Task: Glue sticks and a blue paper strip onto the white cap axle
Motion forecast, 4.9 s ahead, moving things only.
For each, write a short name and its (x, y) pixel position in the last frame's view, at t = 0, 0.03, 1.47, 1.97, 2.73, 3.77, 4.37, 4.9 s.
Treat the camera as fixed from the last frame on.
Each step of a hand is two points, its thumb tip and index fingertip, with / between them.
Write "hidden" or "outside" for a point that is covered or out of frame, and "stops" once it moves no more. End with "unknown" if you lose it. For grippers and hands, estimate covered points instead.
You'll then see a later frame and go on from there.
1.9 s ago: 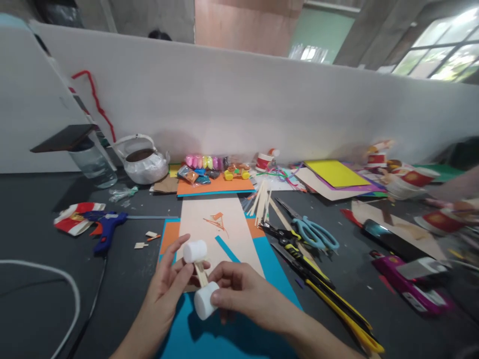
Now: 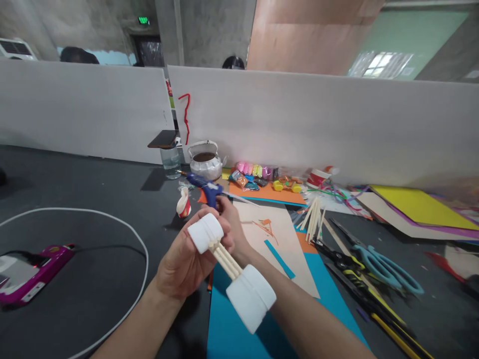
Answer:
white cap axle with wooden sticks: (228, 263) (228, 264) (257, 276) stops
blue hot glue gun: hidden hidden (305, 225) (303, 223) (297, 224) (296, 230) (308, 224) (310, 224)
flattened red and white paper cup piece: (183, 204) (183, 204) (183, 204) (178, 196) (177, 194) (174, 197) (194, 195) (207, 208)
left hand: (191, 234)/(210, 214) (193, 234)/(213, 215) (248, 260)/(253, 249) (179, 196)/(176, 189) (173, 193)/(168, 186) (171, 197)/(170, 190) (197, 201)/(193, 189) (246, 278)/(252, 249)

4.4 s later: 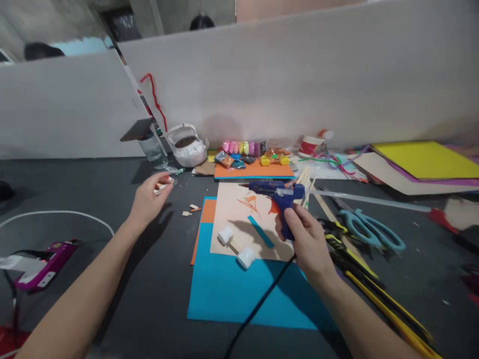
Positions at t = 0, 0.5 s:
flattened red and white paper cup piece: (163, 183) (163, 195)
left hand: (174, 188)/(171, 178) (226, 252)/(232, 226)

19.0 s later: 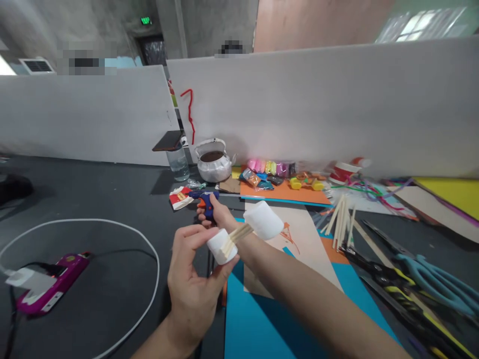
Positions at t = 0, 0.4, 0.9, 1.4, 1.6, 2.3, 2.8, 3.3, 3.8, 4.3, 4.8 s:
white cap axle with wooden sticks: (241, 234) (233, 227) (287, 290) (291, 327) (291, 322) (290, 315) (288, 314) stops
blue paper strip: (292, 256) (292, 256) (292, 256) (292, 256) (307, 273) (304, 279) (309, 290) (310, 295) (304, 291) (292, 282) (287, 282)
blue hot glue gun: (207, 202) (195, 203) (195, 209) stops
left hand: (231, 250)/(218, 234) (227, 247)/(216, 229) (270, 294)/(268, 276) (273, 320)/(279, 308) (275, 328)/(274, 294) (268, 294)/(266, 283) (300, 347)/(283, 322) (285, 314)/(273, 306) (284, 342)/(287, 331) (277, 333)/(289, 323) (277, 334)/(294, 322)
right hand: (204, 193)/(199, 203) (209, 202)/(207, 205) (320, 282)/(323, 286) (321, 292)/(324, 294) (321, 292)/(321, 297) (314, 289)/(301, 273) (307, 301)/(307, 302) (304, 308)/(307, 313) (301, 305)/(305, 313) (292, 300)/(298, 308) (290, 300)/(298, 313)

